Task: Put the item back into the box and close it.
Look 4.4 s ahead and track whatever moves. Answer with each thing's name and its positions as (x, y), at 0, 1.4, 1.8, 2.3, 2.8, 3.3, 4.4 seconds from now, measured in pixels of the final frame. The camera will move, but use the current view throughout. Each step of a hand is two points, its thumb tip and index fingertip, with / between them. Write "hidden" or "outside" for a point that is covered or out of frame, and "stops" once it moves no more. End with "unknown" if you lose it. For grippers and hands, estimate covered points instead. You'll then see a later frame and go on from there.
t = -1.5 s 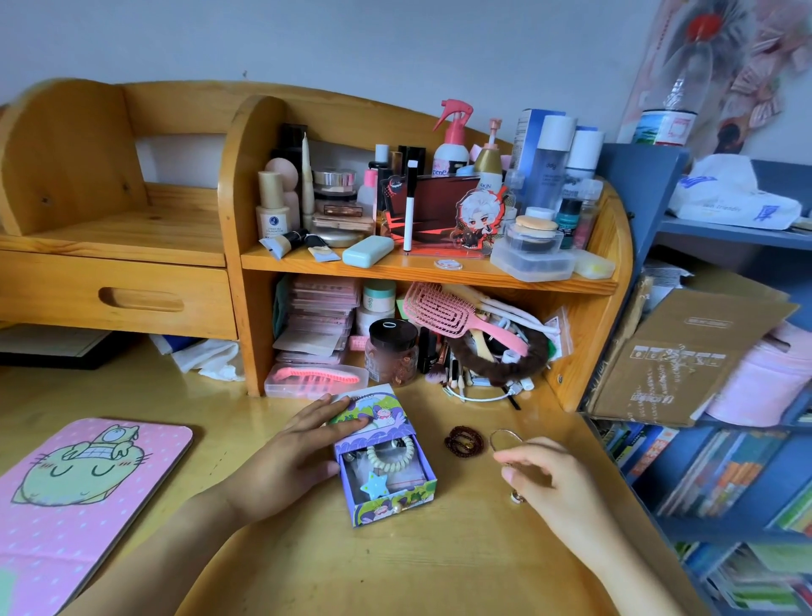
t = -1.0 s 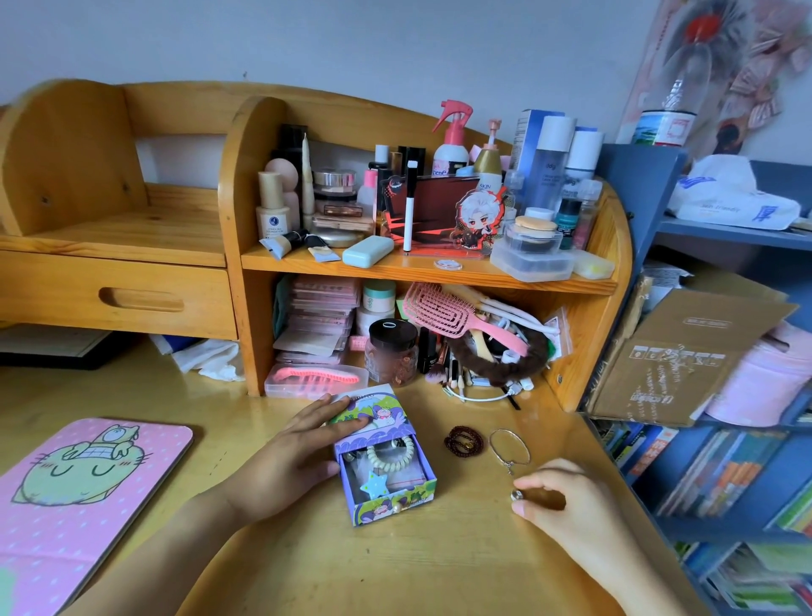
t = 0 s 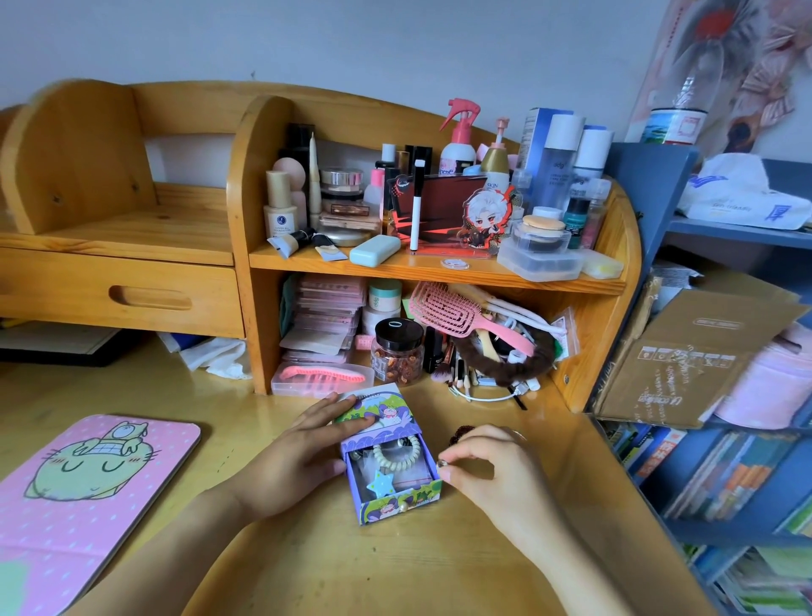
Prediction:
right hand: (441, 471)/(440, 464) (418, 474)/(417, 466) (450, 454)/(442, 448) (523, 459)/(517, 447) (529, 439)/(532, 445) (517, 434)/(515, 424) (472, 437)/(472, 437)

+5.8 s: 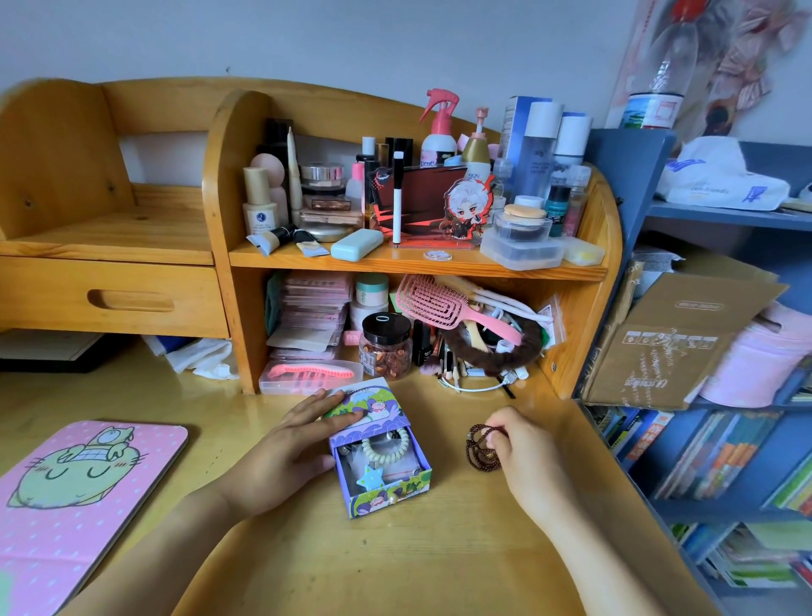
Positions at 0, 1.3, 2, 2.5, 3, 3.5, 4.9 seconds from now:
purple patterned sliding box: (378, 448) (378, 448) (379, 448) (373, 446) (367, 446) (367, 438) (367, 429)
dark red beaded bracelet: (483, 447) (527, 486) stops
left hand: (336, 455)/(360, 411) (337, 454)/(360, 410) (329, 458)/(350, 398) (366, 523)/(347, 404) (354, 508)/(348, 404) (356, 486)/(347, 403) (350, 467)/(343, 423)
right hand: (494, 428)/(485, 427) (545, 468)/(532, 435) (390, 503)/(417, 403) (387, 519)/(393, 408) (392, 495)/(394, 413) (388, 482)/(391, 417) (388, 460)/(396, 420)

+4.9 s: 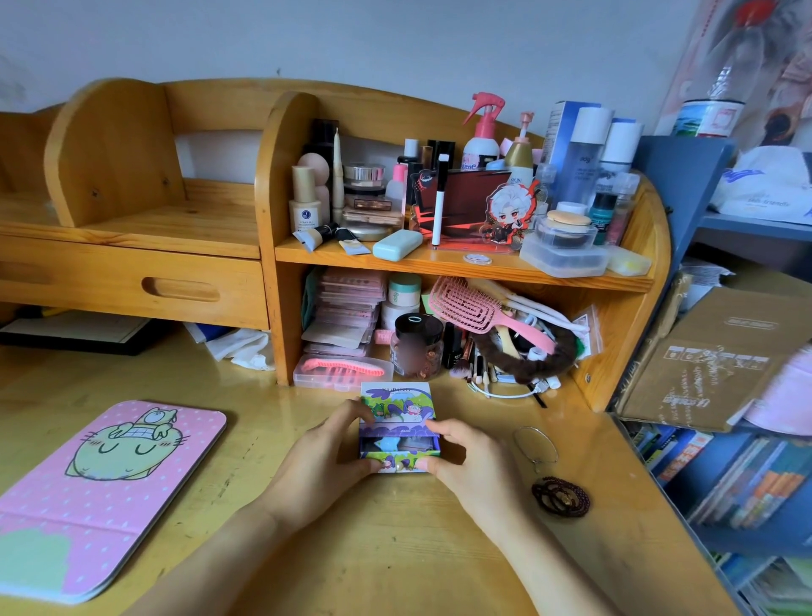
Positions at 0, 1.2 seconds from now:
left hand: (381, 464)/(376, 420) (371, 450)/(381, 407)

